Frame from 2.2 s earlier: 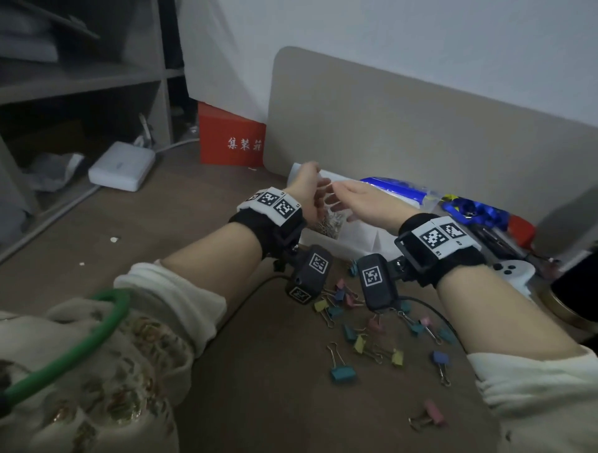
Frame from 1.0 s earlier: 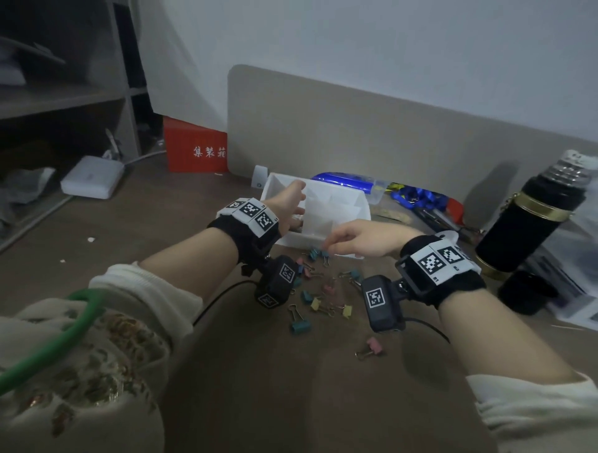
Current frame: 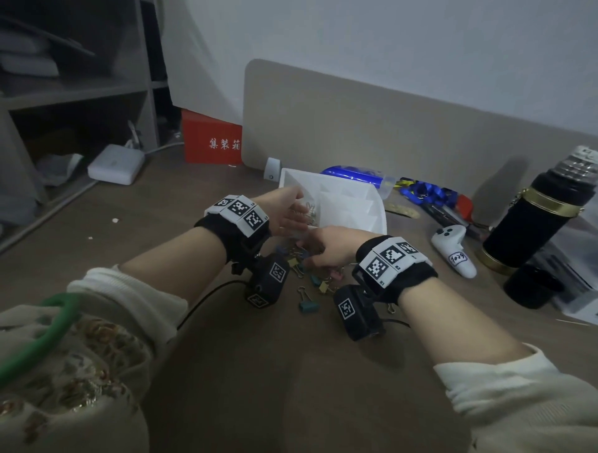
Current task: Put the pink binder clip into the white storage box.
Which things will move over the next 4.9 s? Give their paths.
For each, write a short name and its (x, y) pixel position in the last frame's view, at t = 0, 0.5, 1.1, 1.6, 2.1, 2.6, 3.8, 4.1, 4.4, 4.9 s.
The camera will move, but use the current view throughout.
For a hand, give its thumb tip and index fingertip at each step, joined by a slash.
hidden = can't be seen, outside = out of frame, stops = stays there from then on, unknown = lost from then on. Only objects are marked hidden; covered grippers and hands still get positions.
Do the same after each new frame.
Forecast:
teal binder clip: hidden hidden hidden (288, 232) (256, 230) (263, 233) (272, 243) hidden hidden hidden
blue binder clip: hidden hidden hidden hidden hidden (280, 258) (273, 231) (259, 242) (264, 245) (266, 245)
left hand: (302, 199)/(311, 215) (301, 211)/(311, 217) (292, 218)/(302, 219) (296, 221)/(303, 225) (266, 216)/(271, 220) (272, 221)/(280, 224) (275, 214)/(290, 234) (276, 222)/(279, 230) (280, 226)/(285, 234) (281, 228)/(288, 235)
right hand: (302, 262)/(303, 247) (314, 269)/(318, 263) (315, 254)/(313, 254) (294, 227)/(289, 224) (275, 251)/(279, 235) (283, 255)/(289, 256) (279, 231)/(279, 231) (289, 240)/(293, 231) (286, 279)/(289, 263) (299, 260)/(299, 258)

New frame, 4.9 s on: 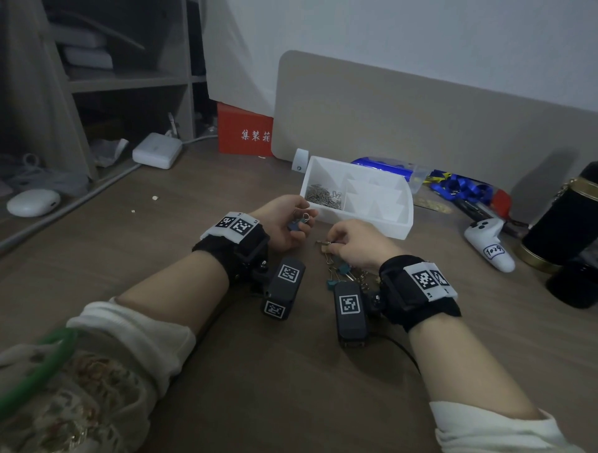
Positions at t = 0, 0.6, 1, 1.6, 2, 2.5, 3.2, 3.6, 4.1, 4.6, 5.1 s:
teal binder clip: hidden (299, 230) (308, 233) (296, 225) (297, 224) (293, 224) (299, 231) (311, 241) hidden hidden hidden
blue binder clip: (329, 243) (346, 224) (333, 200) (302, 215) (303, 216) (297, 214) (305, 221) (319, 231) (323, 234) stops
teal binder clip: hidden (345, 271) (345, 271) (345, 271) (345, 271) (345, 271) (345, 271) (345, 271) (345, 271) (352, 274) (357, 267)
left hand: (309, 209)/(316, 215) (313, 211)/(323, 223) (317, 204)/(328, 222) (315, 211)/(316, 216) (315, 210)/(317, 216) (308, 208)/(312, 214) (315, 213)/(321, 223) (324, 219)/(331, 233) (334, 224)/(337, 233) (336, 227)/(332, 229) (336, 228)/(336, 231)
right hand: (326, 242)/(326, 241) (341, 224)/(335, 225) (324, 203)/(318, 200) (342, 247)/(344, 247) (348, 254)/(346, 256) (338, 186)/(339, 172) (325, 259)/(328, 255) (339, 213)/(340, 208) (346, 251)/(355, 240) (350, 275)/(349, 265) (355, 275)/(356, 267)

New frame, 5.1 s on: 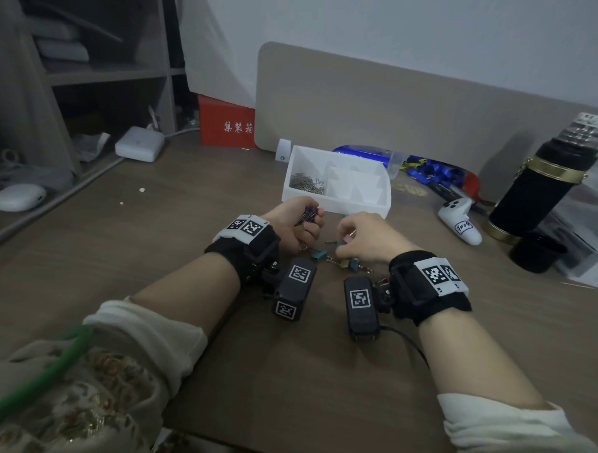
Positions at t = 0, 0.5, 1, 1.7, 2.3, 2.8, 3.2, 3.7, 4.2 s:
teal binder clip: (340, 243) (351, 214) (333, 201) (312, 207) (312, 208) (302, 205) (319, 210) (312, 207) (307, 204)
yellow binder clip: (344, 263) (344, 263) (344, 263) (338, 257) (334, 252) (350, 205) (316, 219) (299, 198) (309, 211)
teal binder clip: (319, 254) (319, 254) (319, 254) (319, 254) (319, 254) (319, 254) (313, 250) (306, 247) (321, 229)
left hand: (320, 211)/(320, 213) (320, 213)/(320, 213) (320, 200)/(328, 223) (321, 200)/(320, 208) (321, 203)/(320, 211) (304, 190)/(312, 207) (323, 188)/(326, 212) (307, 194)/(306, 196) (302, 194)/(319, 207)
right hand: (339, 253)/(340, 246) (347, 216)/(341, 211) (327, 201)/(337, 196) (328, 275)/(329, 246) (333, 256)/(335, 251) (343, 208)/(352, 208) (325, 196)/(325, 191) (303, 249)/(312, 239) (327, 231)/(337, 235)

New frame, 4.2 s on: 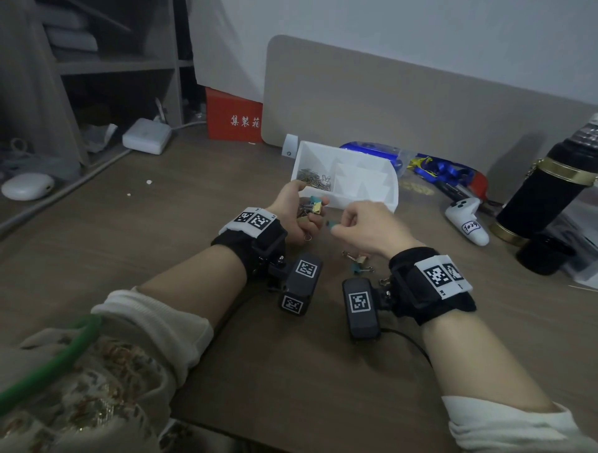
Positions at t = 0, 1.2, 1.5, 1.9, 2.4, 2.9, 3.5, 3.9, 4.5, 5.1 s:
teal binder clip: (314, 200) (322, 217) (321, 217) (320, 218) (320, 218) (320, 221) (318, 220) (320, 220) (325, 224) (324, 223)
yellow binder clip: (317, 207) (332, 218) (331, 219) (332, 219) (332, 219) hidden hidden hidden hidden (321, 229)
teal binder clip: (331, 225) (331, 211) (331, 211) (331, 211) (331, 211) (331, 214) (322, 211) (322, 213) (338, 215) (339, 212)
yellow binder clip: (362, 260) (354, 257) (352, 256) (352, 253) (352, 248) (360, 209) (331, 214) (332, 212) (328, 218) (337, 221)
teal binder clip: (357, 268) (357, 268) (346, 258) (348, 252) (340, 250) (341, 249) (341, 249) (347, 252) (349, 190) (327, 215)
left hand: (309, 189)/(326, 204) (334, 207)/(342, 214) (333, 207)/(342, 215) (331, 208)/(342, 216) (331, 208)/(342, 215) (334, 211)/(342, 219) (334, 207)/(341, 214) (333, 208)/(341, 216) (340, 210)/(349, 223) (339, 211)/(347, 218)
right hand: (333, 228)/(344, 231) (352, 268)/(353, 254) (357, 261)/(354, 257) (356, 260)/(359, 260) (354, 253)/(358, 259) (357, 212)/(361, 213) (345, 217)/(346, 217) (342, 260)/(344, 250) (343, 196)/(346, 187) (359, 193)/(348, 195)

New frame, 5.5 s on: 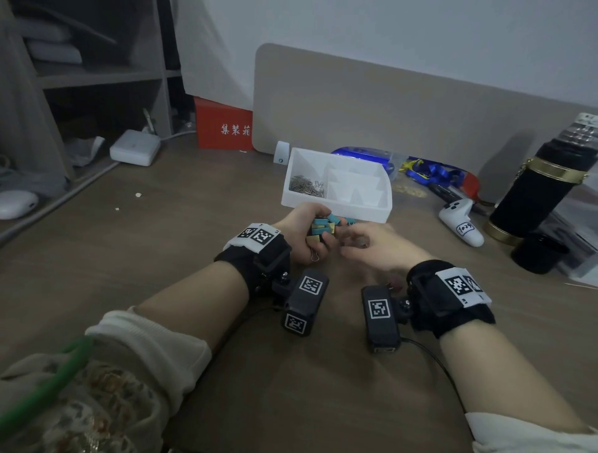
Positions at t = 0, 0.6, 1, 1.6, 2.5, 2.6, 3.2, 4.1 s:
teal binder clip: (319, 231) (319, 233) (323, 232) (346, 162) hidden hidden hidden hidden
teal binder clip: (320, 222) (321, 225) (325, 224) (353, 151) hidden hidden hidden hidden
pink binder clip: (350, 229) (357, 206) (338, 221) hidden hidden hidden hidden hidden
left hand: (333, 217)/(340, 225) (329, 216)/(346, 228) (338, 217)/(339, 225) (354, 147)/(357, 150) (373, 156)/(366, 169) (373, 161)/(365, 170) (373, 180)/(365, 172) (386, 174)/(385, 179)
right hand: (339, 250)/(337, 244) (355, 206)/(360, 202) (338, 214)/(333, 215) (372, 147)/(364, 152) (377, 153)/(361, 169) (376, 153)/(362, 168) (377, 153)/(368, 164) (401, 180)/(394, 183)

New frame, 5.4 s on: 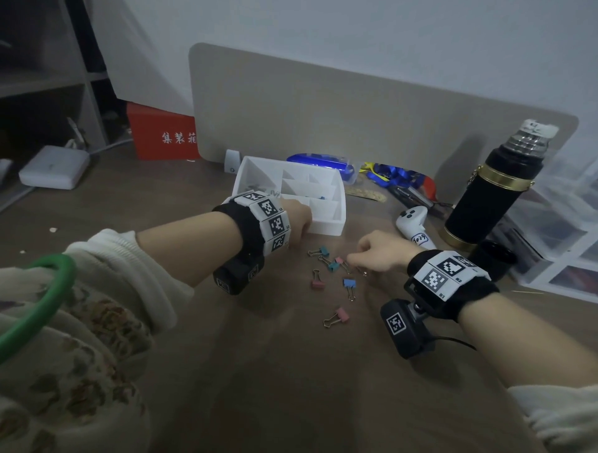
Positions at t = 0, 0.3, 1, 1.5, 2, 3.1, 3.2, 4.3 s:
teal binder clip: hidden hidden (356, 239) (350, 246) (344, 253) (356, 260) (357, 259) (362, 242)
left hand: (296, 245)/(299, 236) (290, 243)/(298, 234) (319, 250)/(305, 253) (323, 245)/(308, 253) (316, 243)/(304, 253) (335, 246)/(311, 248) (337, 248)/(313, 251) (329, 236)/(311, 238)
right hand: (347, 259)/(365, 264) (341, 243)/(350, 250) (358, 219)/(347, 235) (324, 263)/(356, 262) (320, 264)/(342, 268) (346, 269)/(342, 261) (344, 270)/(345, 264) (339, 222)/(344, 235)

